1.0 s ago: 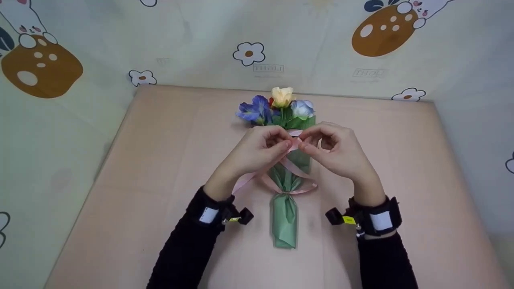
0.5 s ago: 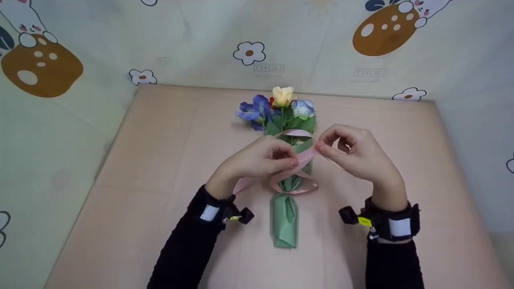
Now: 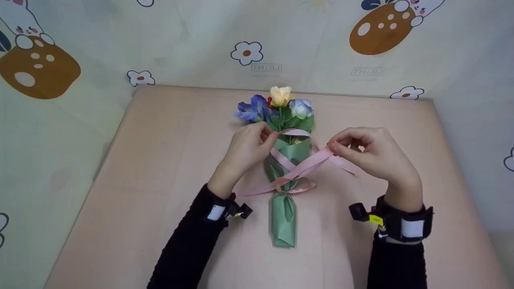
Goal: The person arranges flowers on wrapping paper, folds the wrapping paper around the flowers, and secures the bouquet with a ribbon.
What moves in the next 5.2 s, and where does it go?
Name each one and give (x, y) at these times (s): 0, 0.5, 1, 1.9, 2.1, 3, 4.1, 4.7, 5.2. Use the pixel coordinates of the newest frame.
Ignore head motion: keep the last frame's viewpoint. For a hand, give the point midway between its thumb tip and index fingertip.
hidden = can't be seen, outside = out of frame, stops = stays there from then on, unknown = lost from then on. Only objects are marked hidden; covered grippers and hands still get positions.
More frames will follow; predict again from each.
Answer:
pink satin ribbon: (292, 174) (292, 173) (291, 174) (288, 176) (287, 178) (302, 203) (283, 190) (282, 184) (284, 185)
left hand: (273, 140) (264, 142) (238, 110) (252, 158) (254, 179) (306, 171) (287, 151) (284, 151) (289, 156)
right hand: (326, 150) (326, 146) (327, 145) (327, 144) (326, 145) (320, 144) (303, 180) (335, 177) (357, 154)

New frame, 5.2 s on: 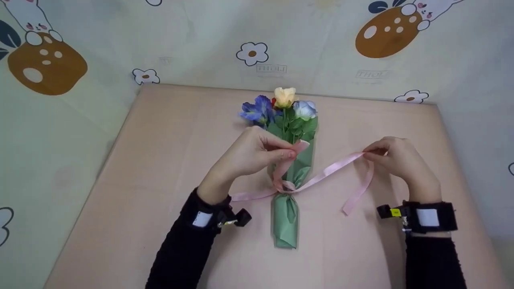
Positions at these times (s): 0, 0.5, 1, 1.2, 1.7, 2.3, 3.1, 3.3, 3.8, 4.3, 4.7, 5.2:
pink satin ribbon: (288, 186) (297, 187) (305, 188) (305, 188) (299, 187) (301, 196) (303, 198) (303, 198) (303, 198) (303, 198) (301, 194) (302, 190)
left hand: (293, 157) (307, 166) (312, 175) (313, 179) (279, 171) (283, 195) (290, 196) (292, 200) (296, 201) (296, 199) (287, 187) (290, 184)
right hand: (361, 156) (333, 149) (318, 167) (321, 168) (318, 185) (312, 180) stops

